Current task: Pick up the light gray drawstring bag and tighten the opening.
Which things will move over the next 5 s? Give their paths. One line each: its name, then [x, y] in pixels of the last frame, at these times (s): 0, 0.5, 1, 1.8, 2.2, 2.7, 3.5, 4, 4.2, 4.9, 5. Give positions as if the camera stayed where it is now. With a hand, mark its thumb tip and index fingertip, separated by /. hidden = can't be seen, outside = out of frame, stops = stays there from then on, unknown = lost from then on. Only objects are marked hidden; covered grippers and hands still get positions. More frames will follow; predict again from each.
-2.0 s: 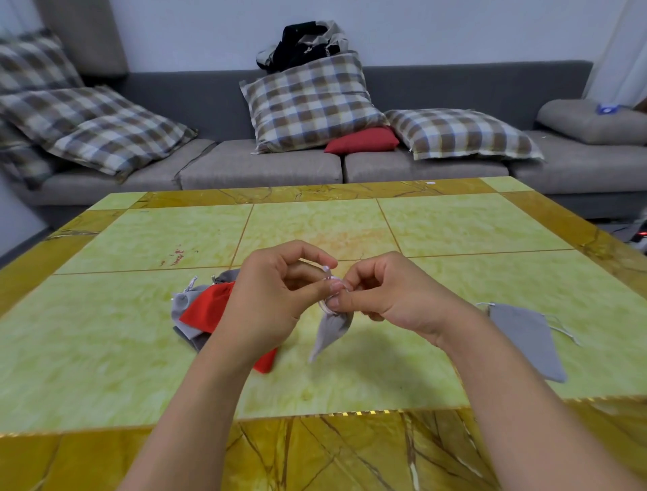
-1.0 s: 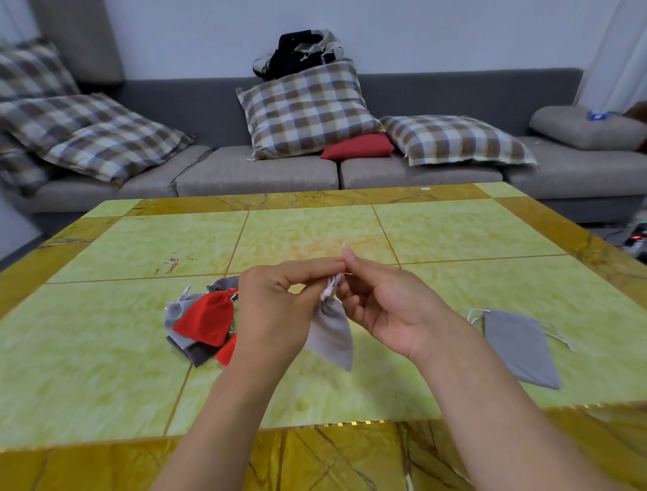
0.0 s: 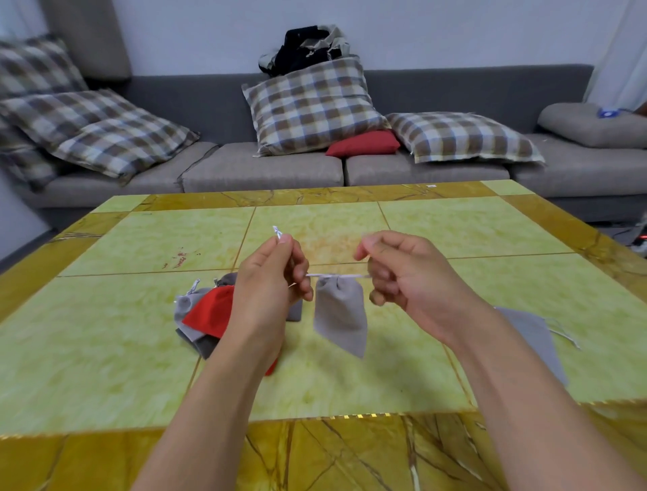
light gray drawstring bag: [341, 314] [355, 323] [340, 324] [347, 335] [341, 325] [357, 314] [371, 335] [366, 339] [367, 338] [358, 317] [348, 318]
left hand: [286, 235]/[299, 259] [341, 299]/[332, 322] [336, 266]/[346, 280] [336, 278]/[349, 290] [340, 271]/[349, 277] [340, 278]/[335, 262] [364, 303]/[355, 274] [361, 300]/[352, 275] [365, 296]/[351, 274] [350, 272]/[350, 256] [348, 278]/[352, 265]
right hand: [360, 239]/[357, 263] [347, 291]/[376, 310] [347, 283]/[361, 307] [346, 277]/[351, 277] [346, 263]/[353, 273] [363, 286]/[360, 286] [352, 295]/[354, 291] [352, 287]/[359, 289] [353, 285]/[359, 287] [351, 274]/[351, 285] [352, 275]/[349, 284]

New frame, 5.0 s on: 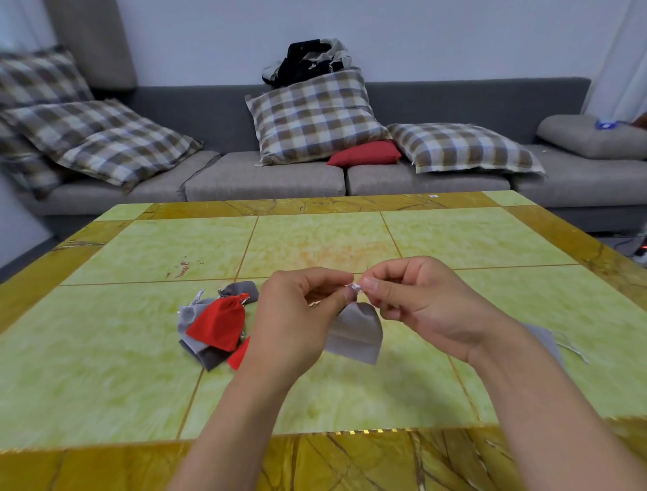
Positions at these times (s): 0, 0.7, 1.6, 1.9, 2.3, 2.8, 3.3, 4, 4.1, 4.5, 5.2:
light gray drawstring bag: [355, 332] [377, 360] [377, 335] [365, 336] [365, 335] [375, 332] [372, 334] [372, 306] [358, 295] [352, 298] [345, 312]
left hand: [354, 291]/[358, 278] [365, 306]/[358, 273] [360, 289]/[361, 280] [353, 281]/[357, 280] [351, 281]/[358, 275] [355, 286]/[353, 279] [354, 294]/[362, 288] [339, 269]/[346, 269] [329, 265]/[336, 264] [323, 255]/[328, 254] [321, 271]/[328, 272]
right hand: [358, 288]/[355, 297] [352, 272]/[354, 284] [365, 284]/[362, 294] [361, 297]/[357, 293] [361, 288]/[352, 296] [363, 285]/[347, 298] [354, 285]/[341, 296] [362, 257]/[368, 265] [364, 252]/[365, 260] [364, 248]/[359, 262] [357, 266]/[349, 276]

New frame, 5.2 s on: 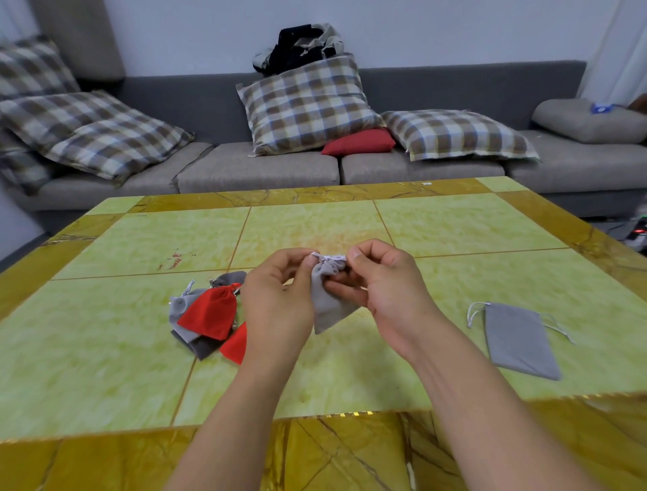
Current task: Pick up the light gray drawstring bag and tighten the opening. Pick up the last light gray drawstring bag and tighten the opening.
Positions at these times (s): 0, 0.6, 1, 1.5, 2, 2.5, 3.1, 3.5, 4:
light gray drawstring bag: [330, 297] [294, 338] stops
light gray drawstring bag: [521, 339] [428, 330] [341, 300] [326, 311] [319, 287] [323, 302] [343, 332] stops
left hand: [309, 258]/[317, 259] [349, 270]/[333, 267] [326, 260]/[329, 247] [299, 244]/[319, 243] [243, 261]/[231, 262] [240, 251]/[241, 260] [337, 252]/[346, 270] [358, 255]/[359, 285] [343, 256]/[364, 275]
right hand: [345, 253]/[338, 263] [418, 300]/[431, 307] [345, 268]/[338, 266] [357, 273]/[370, 299] [406, 211]/[418, 239] [378, 212]/[388, 242] [335, 259]/[328, 247] [350, 264]/[336, 273] [356, 254]/[361, 267]

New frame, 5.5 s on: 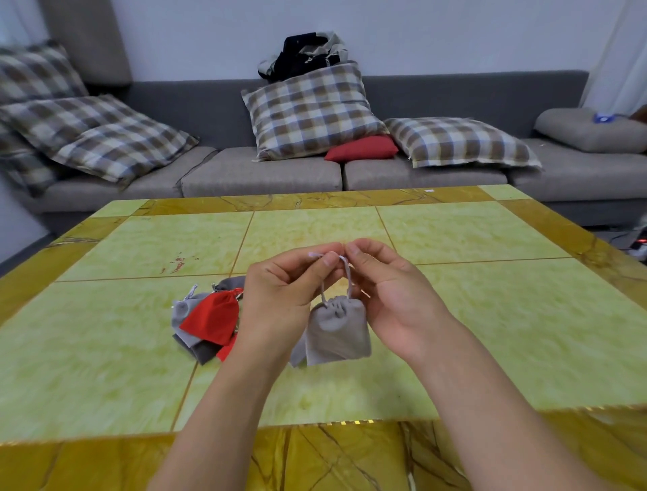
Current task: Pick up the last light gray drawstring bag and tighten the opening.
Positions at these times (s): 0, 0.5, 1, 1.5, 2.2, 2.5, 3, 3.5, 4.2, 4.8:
light gray drawstring bag: [337, 330] [322, 291] [334, 288] [358, 320] [331, 335] [336, 336] [349, 335] [343, 338] [338, 336] [334, 335]
left hand: [329, 257]/[339, 250] [248, 227]/[273, 232] [305, 254]/[311, 264] [336, 295]/[333, 316] [332, 273]/[344, 287] [330, 270]/[346, 291] [324, 249]/[352, 284] [346, 284]/[349, 286] [336, 277]/[347, 281] [337, 285]/[345, 280]
right hand: [341, 252]/[349, 247] [380, 248]/[364, 225] [333, 294]/[360, 319] [346, 279]/[373, 308] [352, 284]/[357, 309] [344, 266]/[338, 272] [340, 279]/[347, 276] [344, 278]/[347, 276] [350, 277]/[356, 291] [343, 277]/[344, 293]

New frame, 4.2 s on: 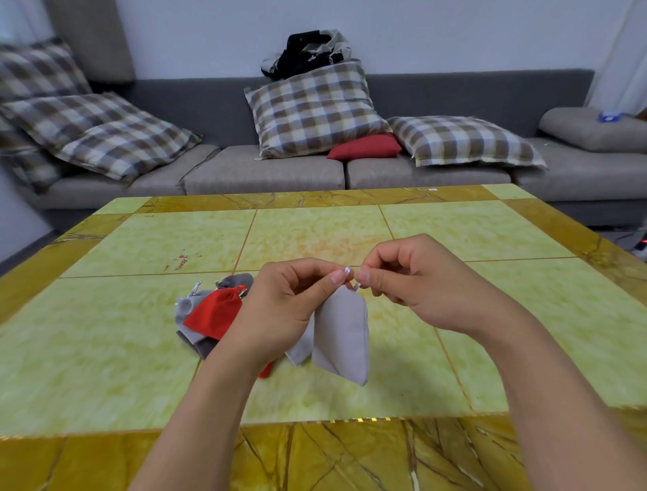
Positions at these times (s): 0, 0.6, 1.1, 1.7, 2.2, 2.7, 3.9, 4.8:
light gray drawstring bag: [342, 333] [338, 333] [345, 329] [339, 347] [376, 344] [356, 317] [374, 335] [361, 298]
left hand: [340, 274]/[351, 278] [341, 282]/[349, 277] [347, 286]/[352, 279] [347, 298]/[345, 279] [366, 298]/[354, 259] [338, 269]/[346, 261] [357, 291]/[362, 285] [329, 258]/[329, 269]
right hand: [355, 274]/[360, 289] [347, 274]/[348, 290] [358, 270]/[355, 283] [348, 296]/[349, 305] [355, 280]/[350, 272] [352, 271]/[346, 275] [342, 278]/[335, 295] [364, 251]/[370, 268]

